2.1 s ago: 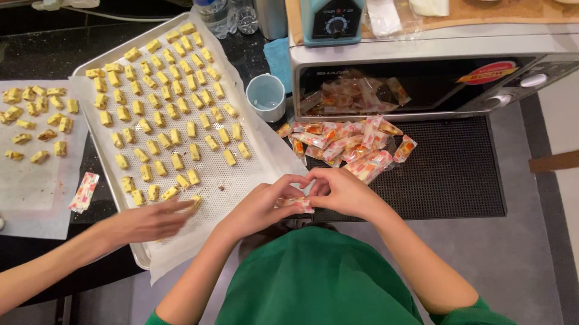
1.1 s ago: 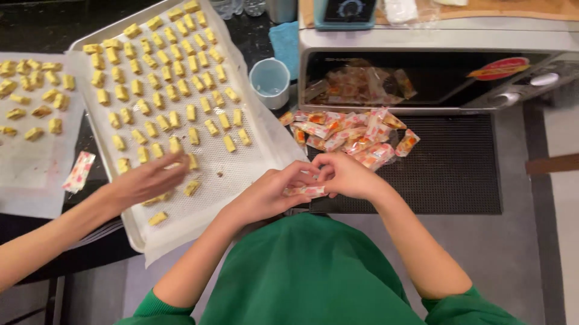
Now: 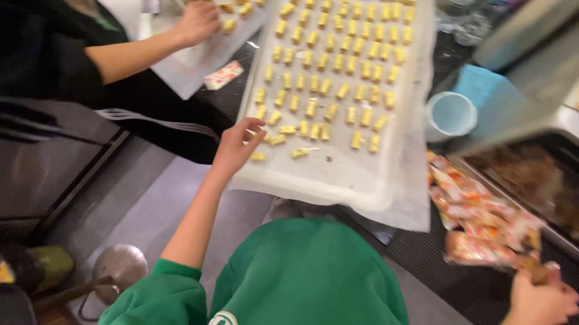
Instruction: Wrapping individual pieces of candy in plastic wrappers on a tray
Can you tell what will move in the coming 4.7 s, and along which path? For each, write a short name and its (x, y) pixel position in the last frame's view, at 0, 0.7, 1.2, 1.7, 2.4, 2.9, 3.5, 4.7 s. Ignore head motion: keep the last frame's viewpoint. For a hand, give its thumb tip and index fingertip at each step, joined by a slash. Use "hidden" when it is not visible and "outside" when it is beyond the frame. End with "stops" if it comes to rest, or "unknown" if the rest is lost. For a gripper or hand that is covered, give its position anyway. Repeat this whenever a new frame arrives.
yellow candy piece: (356, 140) (356, 140) (356, 140) (356, 149) (370, 170) (406, 191) (426, 202) (418, 213)
floral plastic wrapper: hidden hidden hidden (228, 85) (335, 162) (370, 175) (370, 202) (396, 204)
left hand: (264, 133)/(265, 127) (223, 64)/(227, 68) (327, 81)/(324, 82) (221, 83)/(220, 84) (329, 159)/(330, 155) (372, 175)/(373, 173) (385, 198)/(389, 199) (404, 204)/(408, 205)
right hand: (540, 264)/(547, 270) (346, 154)/(347, 148) (350, 152)/(360, 143) (353, 158)/(361, 156) (382, 180)/(388, 166) (408, 201)/(413, 195) (434, 201)/(438, 189) (419, 220)/(443, 180)

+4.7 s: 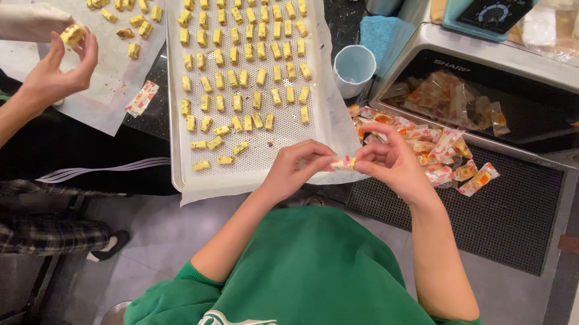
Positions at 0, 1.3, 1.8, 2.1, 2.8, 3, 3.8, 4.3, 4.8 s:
floral plastic wrapper: (342, 164) (488, 198) stops
yellow candy piece: (304, 115) (304, 115) (305, 115) (313, 118) (321, 131) (321, 131) (305, 150) (331, 149) (338, 148)
floral plastic wrapper: hidden hidden hidden (163, 94) (233, 154) (251, 126) (286, 153) (308, 152) (315, 154)
left hand: (332, 160)/(336, 159) (195, 136)/(199, 129) (153, 100)/(147, 95) (156, 98)/(151, 99) (222, 167)/(221, 161) (241, 133)/(241, 128) (275, 155)/(275, 153) (298, 152)/(298, 152) (311, 155)/(307, 154)
right hand: (354, 169)/(361, 126) (491, 211)/(514, 202) (294, 125)/(304, 113) (301, 125)/(315, 111) (325, 128)/(322, 123) (322, 133)/(329, 118) (303, 160)/(308, 149) (329, 156)/(335, 135) (340, 150)/(349, 134)

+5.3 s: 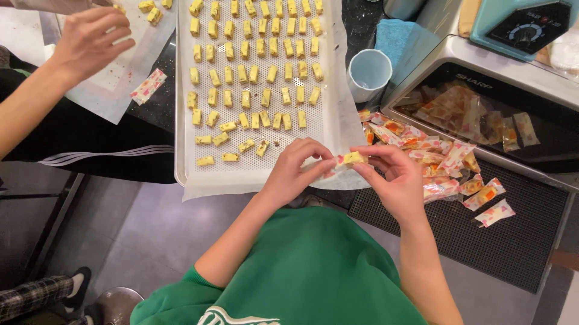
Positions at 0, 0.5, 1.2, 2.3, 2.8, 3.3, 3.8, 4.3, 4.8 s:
yellow candy piece: (353, 159) (366, 143) (338, 144) (327, 161) (330, 167) hidden hidden hidden hidden
floral plastic wrapper: (333, 165) (311, 144) (300, 147) (312, 157) (327, 166) (354, 188) (487, 195) (481, 181) (481, 181)
left hand: (334, 163)/(331, 160) (315, 143)/(315, 142) (302, 148)/(301, 146) (314, 156)/(312, 153) (327, 162)/(325, 160) (358, 186)/(355, 185) (340, 185)/(339, 156) (221, 150)/(228, 143) (144, 105)/(138, 96)
right hand: (352, 166)/(361, 148) (365, 155)/(372, 137) (333, 157)/(336, 135) (341, 160)/(339, 131) (332, 164)/(331, 145) (345, 191)/(340, 165) (504, 198)/(502, 194) (389, 153)/(388, 147) (289, 147)/(299, 145)

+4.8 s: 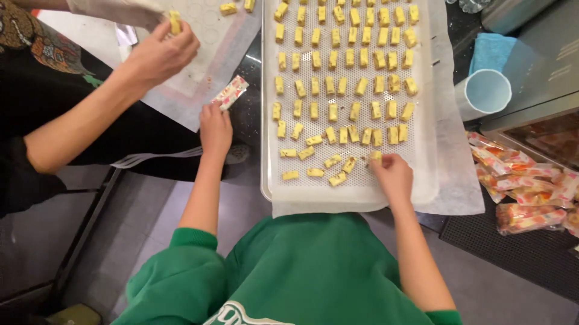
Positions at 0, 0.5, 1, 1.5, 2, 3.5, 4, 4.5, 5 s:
yellow candy piece: (375, 158) (399, 175) (387, 167) (413, 171) (502, 189) outside outside hidden hidden
floral plastic wrapper: hidden hidden hidden hidden (455, 184) (553, 205) (569, 209) (544, 215) (543, 230)
left hand: (225, 113)/(220, 103) (256, 91)/(261, 91) (341, 108)/(337, 114) (375, 165)/(367, 163) (450, 193)/(445, 185) (540, 205)/(554, 203) (553, 208)/(562, 204) (544, 209)/(552, 208) (561, 227)/(545, 224)
right hand: (373, 163)/(382, 161) (398, 179)/(403, 174) (383, 171)/(392, 167) (404, 175)/(415, 172) (494, 199)/(499, 184) (577, 213)/outside outside (539, 213)/(551, 195) (523, 226)/(529, 207)

